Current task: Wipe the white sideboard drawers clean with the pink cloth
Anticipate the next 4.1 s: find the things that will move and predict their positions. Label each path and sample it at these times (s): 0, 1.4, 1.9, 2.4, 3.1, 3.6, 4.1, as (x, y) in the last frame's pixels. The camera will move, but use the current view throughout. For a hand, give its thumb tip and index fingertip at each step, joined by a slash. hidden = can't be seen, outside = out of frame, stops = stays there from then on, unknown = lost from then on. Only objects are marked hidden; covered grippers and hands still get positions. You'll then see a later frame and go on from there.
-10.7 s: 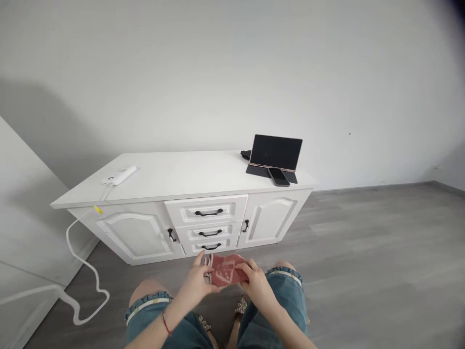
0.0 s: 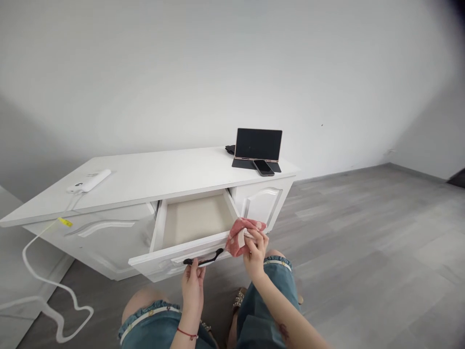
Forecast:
pink patterned cloth: (241, 236) (224, 248) (162, 265) (162, 275) (221, 260) (222, 246) (196, 250)
right hand: (248, 242)/(240, 238) (226, 256)/(221, 246) (163, 280)/(166, 276) (168, 290)/(165, 292) (218, 270)/(216, 266) (217, 252)/(214, 252) (194, 262)/(190, 264)

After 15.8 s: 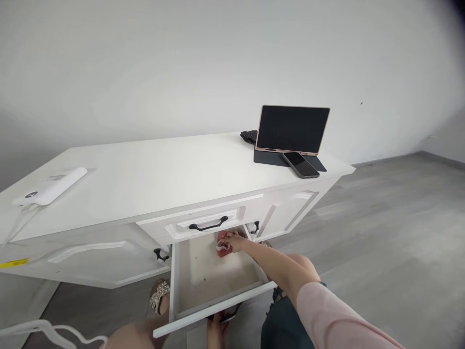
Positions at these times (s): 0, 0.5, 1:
pink patterned cloth: hidden (233, 279) (253, 278)
left hand: (221, 308)/(219, 310) (222, 310)/(221, 310) (219, 319)/(214, 318)

